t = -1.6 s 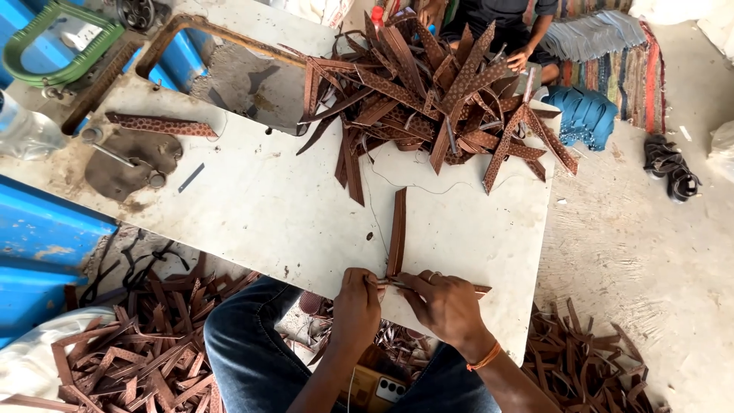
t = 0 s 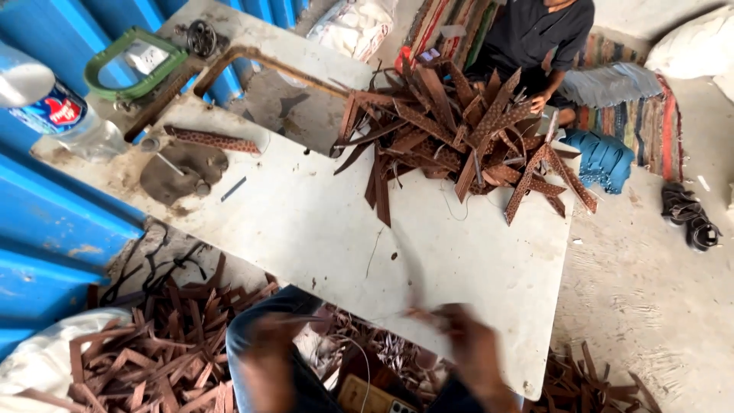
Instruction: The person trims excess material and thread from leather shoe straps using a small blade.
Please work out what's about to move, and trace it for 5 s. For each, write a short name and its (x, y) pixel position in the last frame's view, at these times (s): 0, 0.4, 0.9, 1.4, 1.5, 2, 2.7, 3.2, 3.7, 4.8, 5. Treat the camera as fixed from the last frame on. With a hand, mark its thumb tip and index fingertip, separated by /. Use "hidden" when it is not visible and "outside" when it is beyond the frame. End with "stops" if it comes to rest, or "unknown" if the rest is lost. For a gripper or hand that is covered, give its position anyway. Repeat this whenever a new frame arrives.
small metal thread snips: (429, 318) (446, 319) (469, 320) (494, 322) (506, 322) (513, 324) (438, 315) (458, 298) (437, 301) (431, 303) (439, 304)
brown leather V-shaped strap: (415, 294) (347, 344) hidden hidden hidden hidden hidden hidden hidden hidden hidden
brown leather V-shaped strap: (528, 174) (528, 174) (538, 175) (437, 292) (462, 284) (443, 317) (438, 265) (430, 267) (433, 262) (454, 267) (454, 267)
left hand: (269, 335)/(283, 320) (375, 355)/(380, 349) unknown
right hand: (443, 328)/(437, 316) (356, 348)/(338, 333) (509, 206)/(524, 206) (474, 331)/(467, 330) (480, 328)/(470, 325) (496, 335)/(480, 332) (439, 322)/(446, 308) (446, 298)/(457, 293) (423, 297)/(428, 294) (434, 307)/(438, 294) (432, 308)/(443, 289)

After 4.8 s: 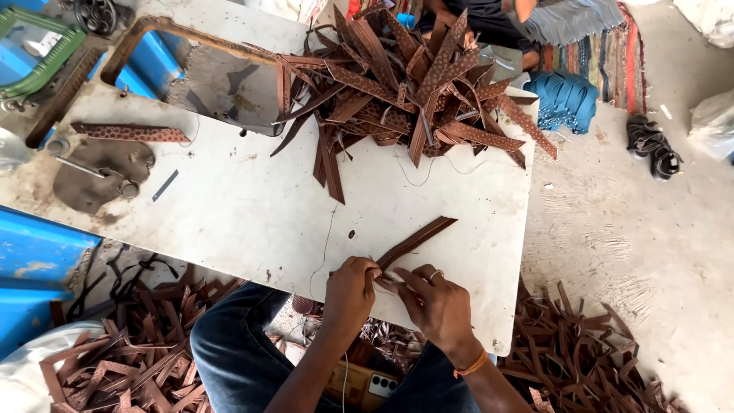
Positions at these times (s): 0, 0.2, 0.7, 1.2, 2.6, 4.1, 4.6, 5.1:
small metal thread snips: (392, 282) (401, 283) (408, 270) (410, 267) (389, 280) stops
brown leather V-shaped strap: (401, 249) (401, 250) (396, 247) (393, 243) (391, 246) (396, 245) (392, 245) (385, 243)
left hand: (373, 269)/(375, 272) (374, 270)/(375, 273) (385, 278)/(376, 277) (384, 271)/(373, 274) (370, 275)/(362, 274) (374, 279)/(366, 277) (366, 275)/(364, 276) (362, 275)/(360, 277)
right hand: (396, 286)/(400, 272) (393, 288)/(404, 267) (404, 277)/(411, 257) (405, 276)/(414, 253) (398, 283)/(396, 277) stops

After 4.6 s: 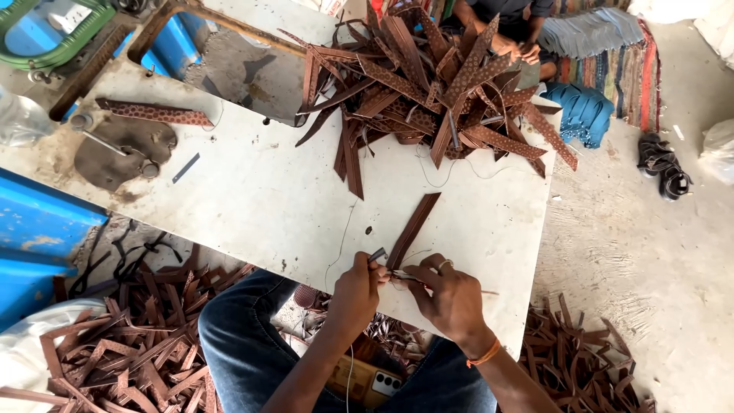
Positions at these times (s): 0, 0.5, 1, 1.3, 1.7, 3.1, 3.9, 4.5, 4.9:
small metal thread snips: (404, 275) (398, 274) (398, 278) (410, 277) (400, 275) (476, 282) (458, 287) (442, 292) (430, 279)
brown leather V-shaped strap: (405, 241) (398, 238) (406, 242) (409, 241) (411, 240) (475, 260) hidden hidden hidden
brown leather V-shaped strap: (505, 142) (505, 142) (505, 142) (505, 142) (505, 142) (505, 142) (494, 145) (428, 285) (397, 231)
left hand: (377, 269)/(374, 269) (373, 269)/(370, 270) (381, 274)/(372, 270) (381, 275)/(373, 270) (380, 274)/(371, 269) (315, 319)/(320, 320) (381, 329)/(382, 327) (420, 292)/(406, 272) (395, 277)/(401, 285)
right hand: (406, 279)/(409, 271) (406, 278)/(406, 271) (405, 282)/(406, 275) (409, 281)/(410, 271) (401, 278)/(403, 274) (463, 284)/(466, 276) (473, 159)/(488, 144) (449, 287)/(434, 269) (424, 276)/(420, 263)

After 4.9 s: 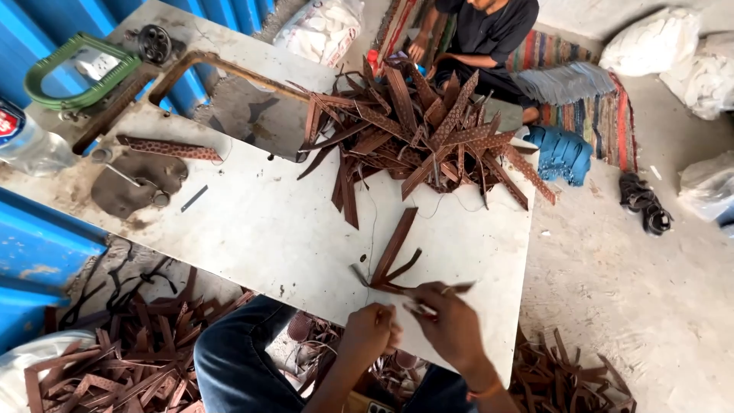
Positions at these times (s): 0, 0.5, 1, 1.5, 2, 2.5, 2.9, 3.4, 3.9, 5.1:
small metal thread snips: (420, 307) (409, 280) (395, 305) (408, 309) (395, 306) (389, 303) (388, 303) (392, 309) (389, 305) (389, 303)
left hand: (387, 307)/(394, 315) (377, 294)/(375, 285) (373, 308)/(373, 295) (370, 298)/(370, 300) (372, 300)/(370, 300) (373, 300)/(371, 301) (367, 297)/(370, 296) (367, 297)/(368, 297) (369, 298)/(370, 298) (371, 302)/(370, 304)
right hand: (415, 304)/(410, 291) (399, 280)/(413, 266) (383, 302)/(386, 308) (394, 312)/(401, 301) (397, 313)/(395, 295) (396, 308)/(390, 299) (396, 305)/(391, 298) (394, 310)/(394, 297) (397, 308)/(397, 300) (398, 305)/(394, 298)

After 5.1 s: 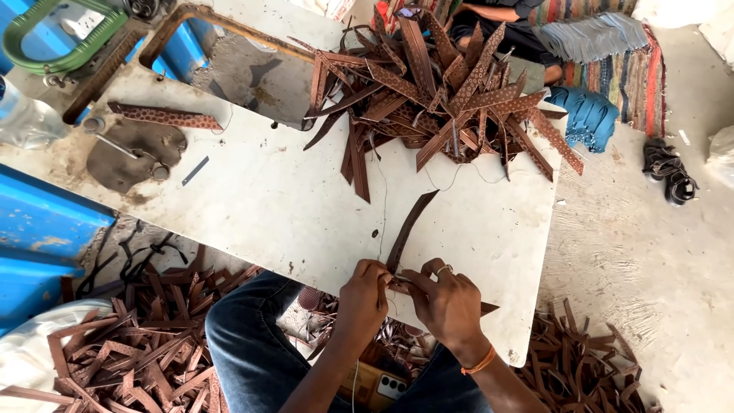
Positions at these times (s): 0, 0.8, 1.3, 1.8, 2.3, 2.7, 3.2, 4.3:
right hand: (411, 282)/(407, 274) (411, 281)/(407, 275) (410, 283)/(409, 278) (406, 282)/(405, 277) (405, 282)/(404, 274) (408, 285)/(411, 274) (403, 286)/(407, 277) (394, 290)/(403, 277)

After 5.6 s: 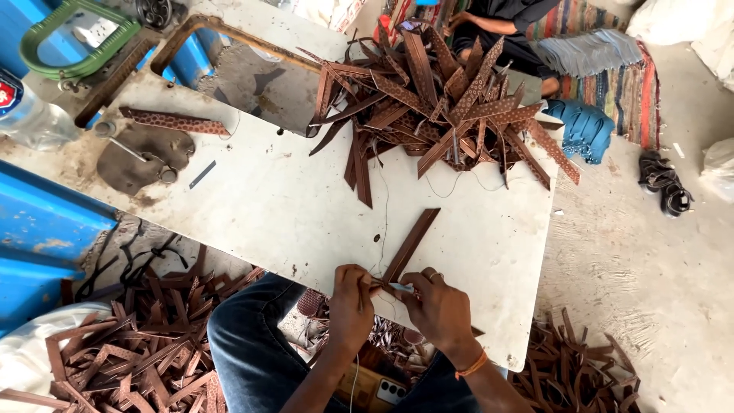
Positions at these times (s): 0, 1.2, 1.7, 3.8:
small metal thread snips: (401, 288) (396, 288) (397, 286) (502, 240)
left hand: (367, 277)/(369, 279) (368, 284)/(367, 282) (368, 286)/(367, 283) (403, 340)/(415, 344)
right hand: (403, 292)/(407, 281) (394, 295)/(401, 283) (394, 290)/(399, 279) (513, 225)/(505, 217)

